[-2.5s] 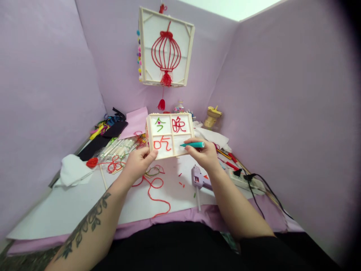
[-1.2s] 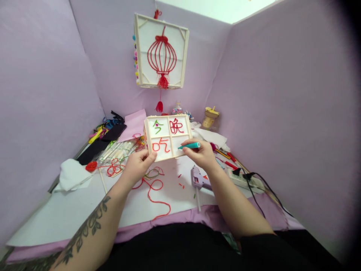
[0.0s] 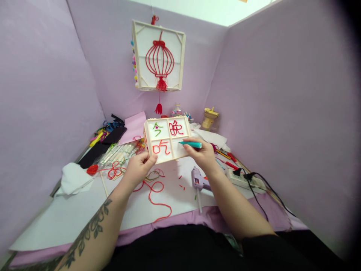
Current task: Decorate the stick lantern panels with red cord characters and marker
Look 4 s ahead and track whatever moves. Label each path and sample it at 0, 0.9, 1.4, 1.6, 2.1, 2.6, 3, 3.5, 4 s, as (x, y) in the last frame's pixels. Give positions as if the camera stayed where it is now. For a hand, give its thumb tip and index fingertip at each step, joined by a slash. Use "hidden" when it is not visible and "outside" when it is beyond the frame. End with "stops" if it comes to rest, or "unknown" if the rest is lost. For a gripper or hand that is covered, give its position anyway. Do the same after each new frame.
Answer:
right hand: (185, 146)/(183, 142) (183, 149)/(181, 145) (186, 150)/(185, 150) (185, 146)/(183, 143) (185, 149)/(183, 147) (185, 150)/(182, 149) (182, 147)/(180, 143) (183, 145)/(181, 141) (184, 143)/(182, 139)

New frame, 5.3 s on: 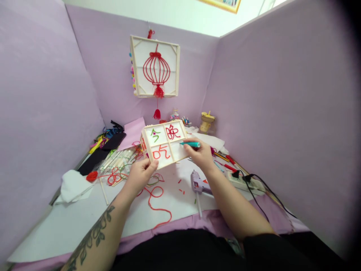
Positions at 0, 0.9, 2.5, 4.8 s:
teal marker: (191, 144) (194, 145) (192, 153) hidden
right hand: (185, 146)/(183, 143) (190, 148)/(187, 147) (187, 156)/(186, 155) unknown

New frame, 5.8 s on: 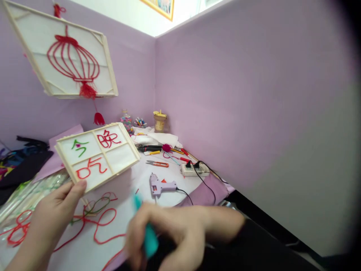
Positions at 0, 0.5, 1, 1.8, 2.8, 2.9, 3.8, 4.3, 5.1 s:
red marker: (184, 160) (184, 160) (186, 159) hidden (149, 156) (146, 164) (123, 154) stops
left hand: (84, 185)/(81, 195) (81, 184)/(74, 199) (81, 183)/(74, 201) (82, 183)/(76, 202) (85, 184)/(81, 199) (84, 184)/(81, 200) (89, 186)/(78, 206) stops

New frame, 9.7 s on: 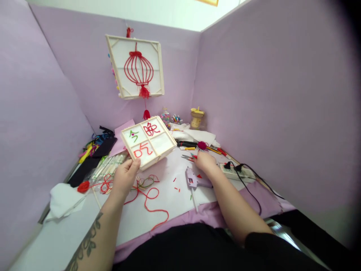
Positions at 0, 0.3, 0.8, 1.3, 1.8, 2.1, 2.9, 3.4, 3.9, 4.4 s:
stick lantern box with cord characters: (149, 140) (146, 139) (146, 138) (152, 143) (152, 146) stops
teal marker: hidden (198, 158) (197, 150) (190, 145) (177, 145) (184, 146) (182, 146) (183, 146) (183, 148) (185, 150)
left hand: (138, 160)/(134, 171) (137, 159)/(133, 170) (136, 158)/(132, 171) (138, 161)/(136, 171) (141, 163)/(135, 174) (141, 163)/(139, 174) (143, 163)/(142, 173) (144, 163)/(140, 175) (143, 163)/(140, 175) (142, 163)/(142, 172)
right hand: (194, 158)/(197, 157) (200, 152)/(203, 150) (198, 155)/(196, 150) (191, 140)/(186, 147) (169, 149)/(171, 145) (176, 146)/(178, 144) (175, 147)/(176, 146) (175, 147)/(176, 147) (176, 148)/(177, 149) (178, 152)/(179, 153)

